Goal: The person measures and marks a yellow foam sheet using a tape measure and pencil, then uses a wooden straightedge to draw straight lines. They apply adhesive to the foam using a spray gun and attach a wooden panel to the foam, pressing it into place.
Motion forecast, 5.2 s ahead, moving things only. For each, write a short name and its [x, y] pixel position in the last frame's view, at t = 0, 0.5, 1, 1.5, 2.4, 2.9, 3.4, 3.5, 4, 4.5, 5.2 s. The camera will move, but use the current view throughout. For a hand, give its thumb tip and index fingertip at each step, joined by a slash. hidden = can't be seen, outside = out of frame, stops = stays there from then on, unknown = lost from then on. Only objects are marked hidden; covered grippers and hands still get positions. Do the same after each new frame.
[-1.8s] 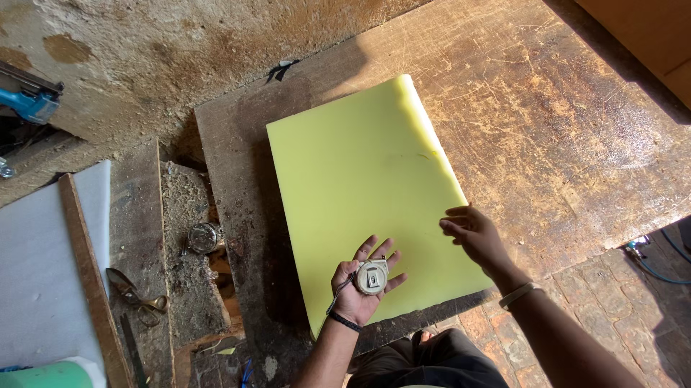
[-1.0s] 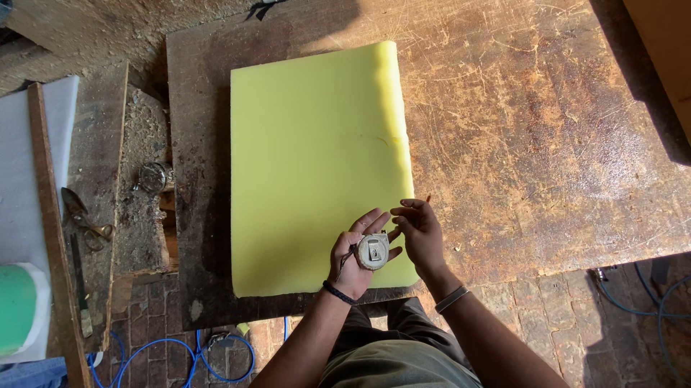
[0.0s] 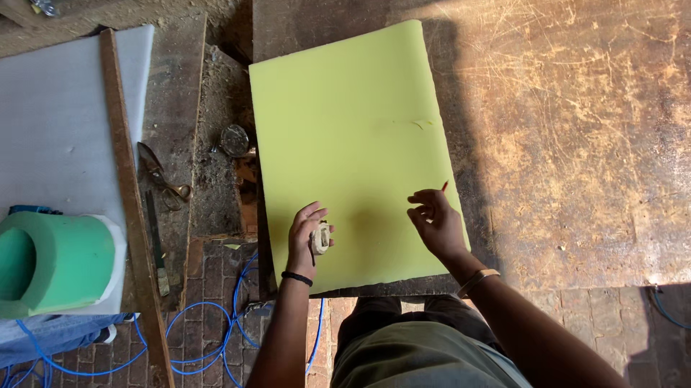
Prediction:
round tape measure: [320, 237] [413, 224] [419, 229] [418, 221] [390, 214] [396, 211] [398, 212] [399, 211] [399, 207] [402, 208] [404, 208]
red pencil: [444, 188] [449, 193] [454, 199] [460, 206] [464, 198] [458, 195] [456, 196] [455, 196] [454, 193] [461, 216] [460, 214]
left hand: [313, 220]/[318, 205] [430, 229]/[421, 178] [368, 177]/[377, 207] [378, 197]/[387, 206] [398, 216]/[396, 211] [399, 210]/[394, 213] [405, 211]/[402, 212] [405, 211]/[402, 212] [403, 208]/[399, 209] [405, 208]/[401, 209] [409, 208]/[404, 209]
right hand: [413, 213]/[423, 197] [423, 214]/[423, 204] [440, 219]/[441, 199] [439, 213]/[443, 193] [451, 204]/[460, 194] [440, 203]/[451, 198] [437, 204]/[448, 198] [437, 205]/[448, 200] [436, 201]/[444, 196] [454, 208]/[441, 207] [443, 212]/[441, 213]

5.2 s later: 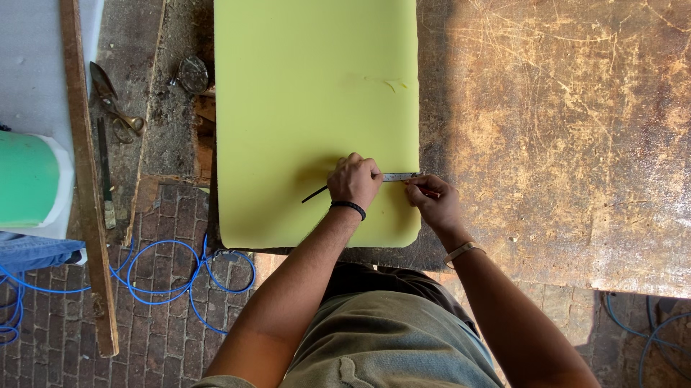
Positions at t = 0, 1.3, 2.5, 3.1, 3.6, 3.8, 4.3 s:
round tape measure: [374, 177] [372, 77] [369, 9] [369, 8] [370, 9] [369, 10] [345, 118]
red pencil: [428, 191] [444, 101] [421, 49] [437, 57] [434, 59] [446, 66] [442, 172]
left hand: [378, 177]/[372, 178] [378, 94]/[376, 97] [378, 50]/[375, 52] [377, 48]/[376, 51] [379, 48]/[377, 51] [378, 47]/[377, 49] [365, 132]/[358, 134]
right hand: [412, 186]/[409, 186] [422, 96]/[435, 92] [437, 40]/[418, 43] [413, 56]/[412, 59] [417, 58]/[415, 63] [431, 57]/[425, 62] [431, 161]/[426, 164]

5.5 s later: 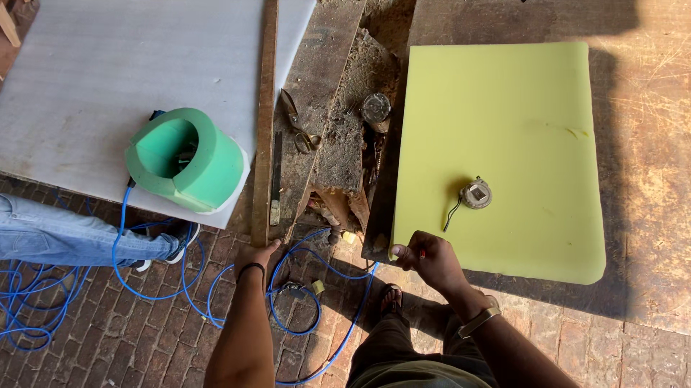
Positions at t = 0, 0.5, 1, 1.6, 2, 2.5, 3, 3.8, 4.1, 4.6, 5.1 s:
red pencil: [421, 254] [419, 275] [477, 276] [540, 277] [540, 273] [532, 272] [548, 274] [543, 276] [540, 274] [537, 273] [551, 285]
long wooden straightedge: [265, 108] [349, 168] [473, 146] [521, 141] [515, 155] [509, 152] [516, 154] [512, 154] [513, 155] [510, 155] [500, 160]
left hand: [282, 242]/[257, 249] [388, 240]/[380, 234] [538, 312]/[517, 292] [513, 198]/[500, 171] [522, 195]/[508, 157] [517, 193]/[503, 156] [527, 193]/[507, 157] stops
right hand: [396, 250]/[410, 259] [402, 267]/[406, 258] [480, 291]/[505, 257] [499, 279]/[530, 256] [497, 292]/[531, 258] [494, 293]/[527, 256] [505, 293]/[540, 258] [501, 292]/[535, 258] [499, 293]/[532, 258] [498, 293]/[530, 257] [538, 277]/[550, 268]

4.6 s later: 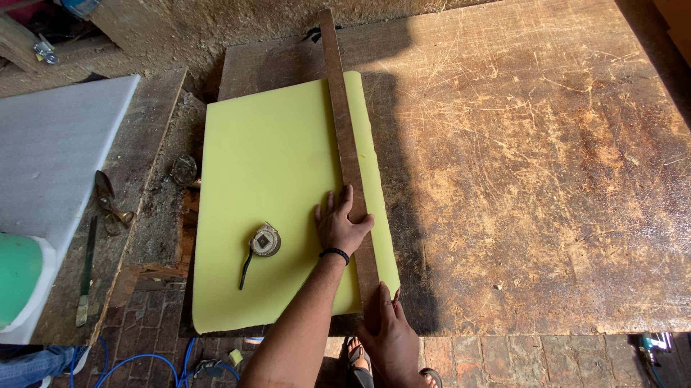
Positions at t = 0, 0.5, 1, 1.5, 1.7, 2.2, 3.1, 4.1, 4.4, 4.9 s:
red pencil: [396, 294] [407, 304] [385, 128] [364, 84] [366, 91] [391, 248] [371, 100] [423, 307] [421, 292] [512, 286]
long wooden straightedge: [352, 180] [356, 184] [357, 178] [355, 164] [356, 162] [367, 211] [358, 173] [374, 227] [372, 224] [462, 192]
left hand: [372, 217]/[347, 184] [380, 214]/[355, 182] [374, 257]/[365, 197] [380, 272]/[368, 206] [383, 272]/[371, 203] [369, 249]/[361, 185] [377, 264]/[365, 198] [376, 232]/[364, 191] [361, 299]/[356, 269] [343, 334]/[337, 318]
right hand: [362, 326]/[387, 279] [391, 300]/[407, 285] [392, 130]/[391, 130] [362, 87]/[365, 84] [365, 96]/[365, 90] [392, 258]/[389, 249] [374, 104]/[373, 102] [430, 327]/[429, 309] [420, 305]/[409, 310] [513, 296]/[513, 296]

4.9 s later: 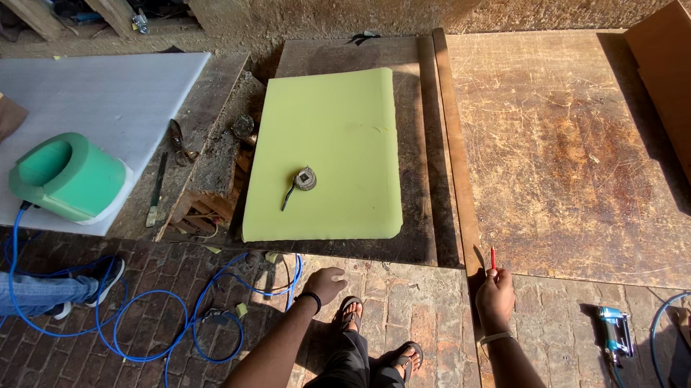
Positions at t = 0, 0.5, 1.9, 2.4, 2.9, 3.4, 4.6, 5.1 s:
round tape measure: [304, 179] [304, 179] [377, 207] [363, 203] stops
red pencil: [493, 260] [462, 257] [420, 220] [413, 220] [414, 223] [415, 223] [411, 223] [408, 244]
long wooden straightedge: [461, 172] [453, 146] stops
left hand: [348, 282]/[343, 272] [346, 276]/[343, 268] [387, 239]/[376, 231] [366, 219]/[363, 220] [368, 222]/[367, 224] stops
right hand: [493, 266]/[494, 269] [465, 266]/[464, 255] [409, 221]/[411, 226] [397, 221]/[399, 223] [399, 223]/[404, 225] [400, 222]/[404, 226] [393, 219]/[398, 227] [423, 213]/[407, 235]

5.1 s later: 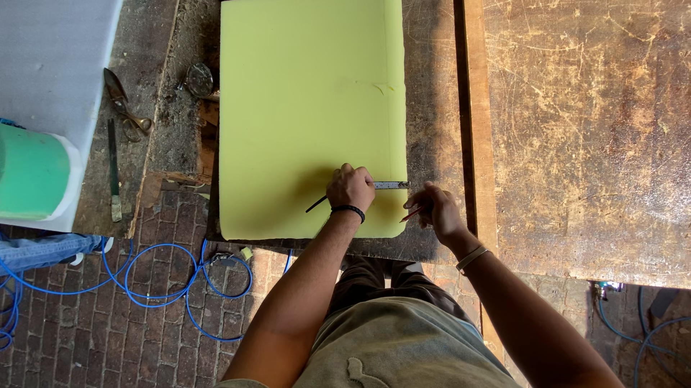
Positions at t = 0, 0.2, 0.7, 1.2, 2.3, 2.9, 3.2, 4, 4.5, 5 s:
yellow foam sheet: [312, 112] [312, 112] [312, 112] [312, 112] [313, 124] [311, 130] stops
round tape measure: [365, 185] [366, 186] [368, 186] [369, 185] [250, 173] [275, 176] [317, 128] [382, 70] [372, 71] [373, 72]
red pencil: [411, 214] [409, 197] [404, 191] [403, 192] [416, 186] [405, 197] [412, 165] [428, 67] [421, 70] [422, 69]
left hand: [367, 182]/[367, 184] [367, 180]/[367, 183] [369, 180]/[369, 184] [369, 180]/[370, 183] [257, 162]/[257, 162] [281, 167]/[280, 167] [325, 122]/[326, 123] [387, 65]/[383, 52] [375, 66]/[377, 68] [375, 69]/[377, 70]
right hand: [430, 181]/[411, 203] [408, 186]/[402, 191] [402, 194]/[400, 194] [403, 196]/[400, 197] [385, 190]/[415, 178] [390, 209]/[398, 191] [403, 174]/[411, 159] [410, 65]/[421, 61] [407, 70]/[417, 68] [403, 72]/[416, 69]

